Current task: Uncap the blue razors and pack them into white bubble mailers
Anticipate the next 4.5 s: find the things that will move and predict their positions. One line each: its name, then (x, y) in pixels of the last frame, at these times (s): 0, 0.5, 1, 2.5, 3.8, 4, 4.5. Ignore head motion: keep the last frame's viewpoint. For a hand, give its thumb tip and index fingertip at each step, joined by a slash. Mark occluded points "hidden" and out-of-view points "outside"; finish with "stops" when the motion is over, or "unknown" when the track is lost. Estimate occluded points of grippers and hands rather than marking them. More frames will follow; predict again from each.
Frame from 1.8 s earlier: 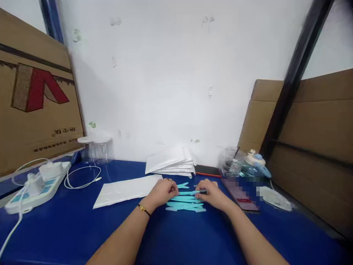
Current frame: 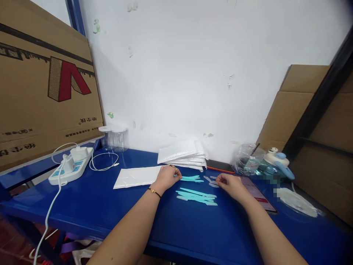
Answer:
left hand: (181, 176)/(180, 177) (187, 190)/(186, 190) (178, 177)/(177, 179) (199, 185)/(198, 185) (187, 184)/(187, 186) (184, 180)/(183, 180) (192, 193)/(191, 194)
right hand: (217, 182)/(217, 184) (211, 195)/(213, 194) (216, 186)/(218, 187) (225, 184)/(227, 186) (209, 192)/(213, 194) (215, 184)/(218, 186) (213, 202)/(213, 202)

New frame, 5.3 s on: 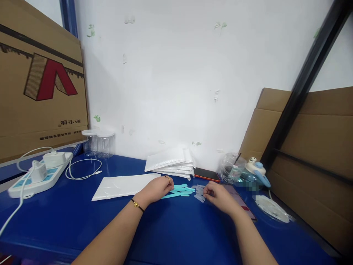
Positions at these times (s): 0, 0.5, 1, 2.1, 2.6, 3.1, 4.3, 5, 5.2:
left hand: (172, 187)/(171, 191) (173, 190)/(172, 194) (172, 190)/(171, 193) (175, 195)/(174, 198) (171, 199)/(170, 195) (170, 197)/(169, 197) (171, 194)/(171, 198) (172, 194)/(172, 198) (174, 197)/(175, 200)
right hand: (207, 196)/(205, 197) (201, 193)/(198, 190) (202, 187)/(201, 184) (194, 192)/(194, 196) (202, 197)/(203, 197) (200, 200)/(200, 202) (205, 202)/(204, 201) (196, 200)/(195, 201) (193, 202)/(192, 202)

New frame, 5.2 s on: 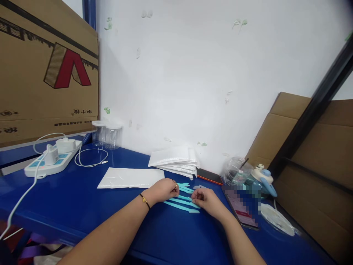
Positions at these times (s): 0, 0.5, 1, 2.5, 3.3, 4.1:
left hand: (176, 194)/(176, 197) (174, 190)/(175, 189) (174, 188)/(173, 192) (187, 185)/(184, 185) (181, 177)/(179, 182) (182, 187)/(178, 192)
right hand: (194, 202)/(193, 202) (206, 196)/(203, 195) (204, 201)/(203, 200) (192, 186)/(191, 189) (203, 194)/(202, 194) (197, 189)/(196, 189)

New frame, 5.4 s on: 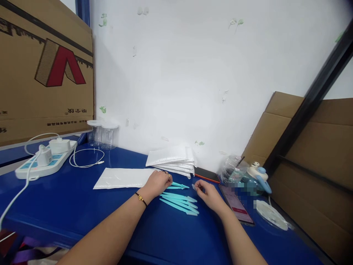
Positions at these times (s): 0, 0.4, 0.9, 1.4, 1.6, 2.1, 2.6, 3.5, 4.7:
left hand: (170, 182)/(170, 185) (172, 183)/(172, 187) (174, 186)/(176, 185) (170, 182)/(170, 183) (172, 179)/(173, 181) (177, 181)/(172, 186) (178, 183)/(173, 189) (171, 188)/(171, 189) (175, 185)/(172, 186)
right hand: (196, 188)/(195, 190) (193, 189)/(192, 191) (201, 186)/(197, 186) (203, 191)/(201, 191) (202, 193)/(200, 192) (202, 177)/(202, 177) (195, 181)/(195, 181) (204, 192)/(197, 186) (200, 179)/(201, 186)

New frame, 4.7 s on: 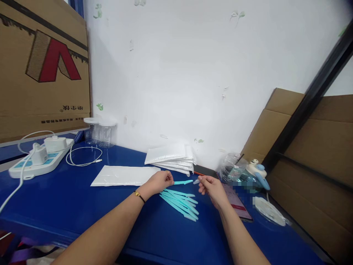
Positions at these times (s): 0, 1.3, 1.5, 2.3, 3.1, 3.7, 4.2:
bunch of blue razors: (181, 202) (183, 201) (178, 201) (178, 201) (178, 201) (178, 201) (181, 194)
stack of white bubble mailers: (171, 157) (171, 157) (172, 157) (155, 152) (149, 151) stops
left hand: (174, 183)/(171, 184) (179, 209)/(180, 190) (170, 163)/(166, 156) (136, 158)/(142, 146) (134, 157)/(137, 145) (137, 162)/(139, 153) (135, 190)/(143, 172)
right hand: (199, 177)/(200, 183) (189, 203)/(188, 185) (199, 178)/(198, 170) (170, 168)/(163, 161) (191, 166)/(187, 166) (183, 188)/(180, 174) (189, 204)/(181, 191)

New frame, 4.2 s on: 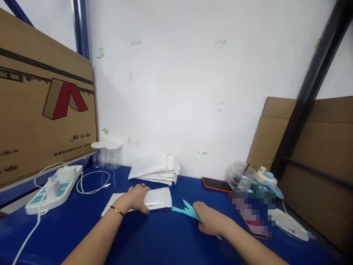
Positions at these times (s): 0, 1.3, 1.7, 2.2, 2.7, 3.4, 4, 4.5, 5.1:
bunch of blue razors: (192, 213) (222, 193) (223, 190) (211, 182) (188, 179) (185, 156) (179, 177) hidden hidden
white bubble mailer: (140, 201) (172, 227) (178, 218) (165, 213) (164, 213) (162, 211) (162, 212) (161, 212) (167, 211)
left hand: (145, 215)/(151, 193) outside/(185, 228) (173, 249)/(193, 213) (165, 232)/(185, 207) (165, 233)/(186, 202) (162, 232)/(184, 198) (163, 231)/(185, 198) (163, 226)/(183, 195) (172, 191)/(176, 186)
right hand: (202, 225)/(191, 211) (211, 200)/(213, 199) (237, 182)/(237, 188) (228, 170)/(228, 176) (202, 168)/(202, 172) (194, 147)/(201, 148) (184, 169)/(188, 171) (178, 169)/(172, 171) (186, 182)/(180, 175)

